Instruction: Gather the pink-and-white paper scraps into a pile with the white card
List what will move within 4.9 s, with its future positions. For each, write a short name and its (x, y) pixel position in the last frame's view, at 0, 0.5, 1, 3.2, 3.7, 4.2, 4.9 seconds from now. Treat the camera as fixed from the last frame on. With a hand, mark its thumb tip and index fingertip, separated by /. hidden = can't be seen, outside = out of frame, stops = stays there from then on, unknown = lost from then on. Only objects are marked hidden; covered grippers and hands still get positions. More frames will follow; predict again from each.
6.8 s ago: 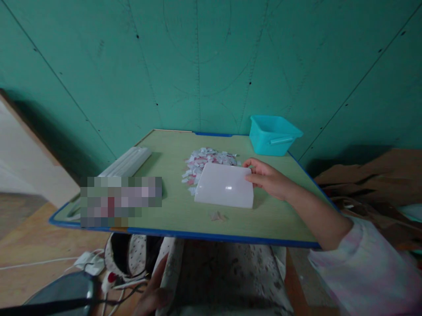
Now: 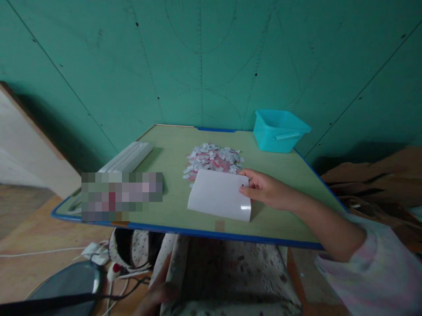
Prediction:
white card: (220, 195) (216, 203) (214, 211) (245, 172) (231, 174) (226, 189) (219, 200)
pile of pink-and-white paper scraps: (214, 161) (214, 161) (214, 161) (205, 165) (213, 162) stops
right hand: (238, 191)/(235, 186) (235, 199)/(230, 190) (236, 205)/(232, 199) (255, 158)/(254, 159) (245, 173)/(248, 171) (240, 184)/(240, 180) (233, 195)/(231, 189)

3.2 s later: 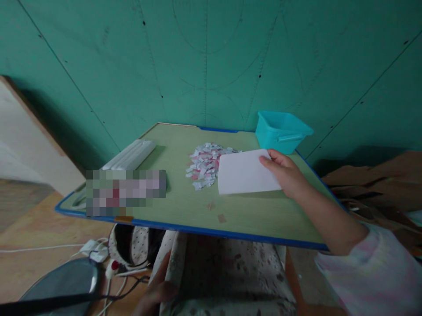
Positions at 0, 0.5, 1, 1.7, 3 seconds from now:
white card: (247, 172) (234, 174) (229, 188) (222, 199) (236, 170)
pile of pink-and-white paper scraps: (208, 164) (216, 161) stops
left hand: (173, 286)/(176, 251) (172, 287)/(177, 251) (175, 288)/(177, 244) (168, 279)/(171, 260) (175, 283)/(181, 246)
right hand: (258, 158)/(257, 159) (248, 173)/(250, 171) (243, 184)/(243, 179) (236, 194)/(233, 189) (255, 165)/(254, 164)

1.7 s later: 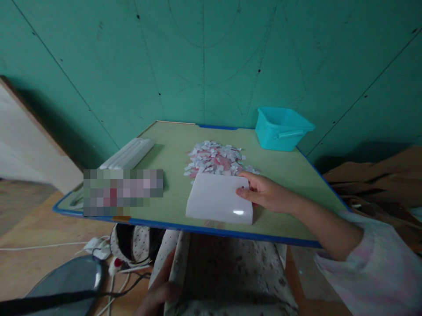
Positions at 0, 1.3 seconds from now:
white card: (220, 197) (235, 168)
left hand: (169, 277)/(171, 258) (174, 281)/(181, 245)
right hand: (235, 192)/(232, 187) (254, 163)/(253, 161)

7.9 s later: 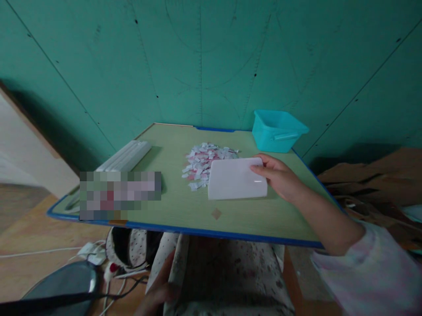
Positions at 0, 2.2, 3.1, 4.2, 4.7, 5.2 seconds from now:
white card: (237, 178) (226, 192) (225, 206) (222, 195) (221, 199) (225, 197)
small pink paper scrap: (216, 213) (216, 213) (212, 229) (214, 222) stops
left hand: (168, 272)/(171, 270) (174, 285)/(182, 252) (178, 288)/(184, 242) unknown
right hand: (250, 167)/(248, 166) (243, 187)/(240, 182) (242, 199)/(239, 195) (239, 189)/(236, 185) (237, 192)/(236, 188) (241, 192)/(238, 187)

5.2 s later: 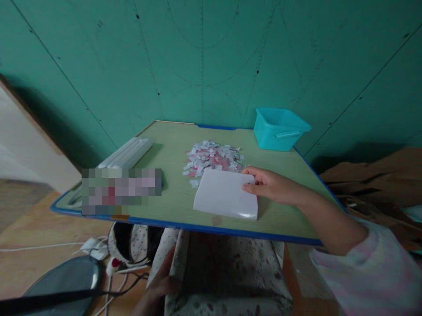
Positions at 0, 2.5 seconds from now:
white card: (226, 194) (231, 202)
right hand: (242, 189)/(239, 185) (250, 197)/(244, 191)

